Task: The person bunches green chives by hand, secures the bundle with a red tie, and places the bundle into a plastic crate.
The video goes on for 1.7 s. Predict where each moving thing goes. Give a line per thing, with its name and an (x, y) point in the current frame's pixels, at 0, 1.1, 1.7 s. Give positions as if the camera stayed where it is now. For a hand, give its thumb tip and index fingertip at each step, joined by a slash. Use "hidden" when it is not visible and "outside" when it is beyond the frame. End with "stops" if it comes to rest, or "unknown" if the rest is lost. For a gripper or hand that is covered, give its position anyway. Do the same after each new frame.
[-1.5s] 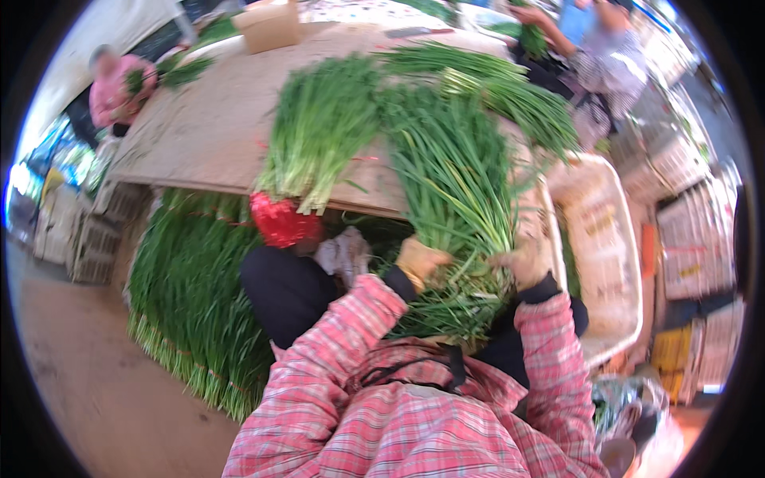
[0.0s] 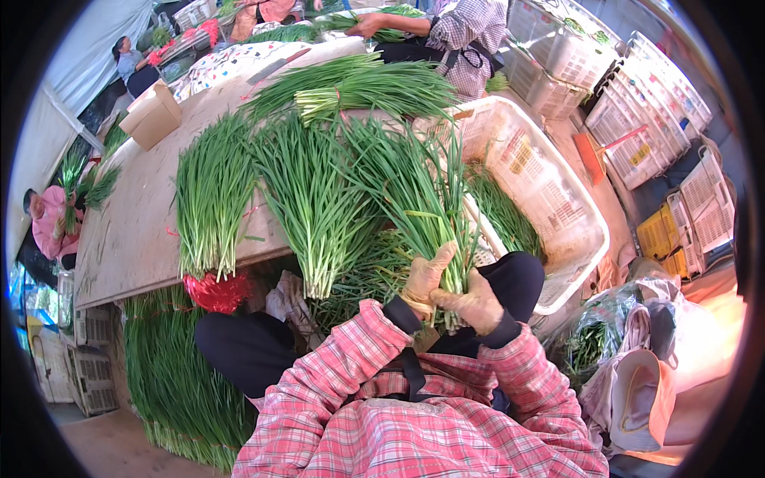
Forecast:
bunch of green chives: (427, 221) (447, 124) (407, 53)
left hand: (447, 243)/(455, 239) (451, 160)/(461, 146) (398, 140)/(405, 113)
right hand: (437, 292)/(445, 268) (441, 207)/(464, 152) (391, 128)/(399, 92)

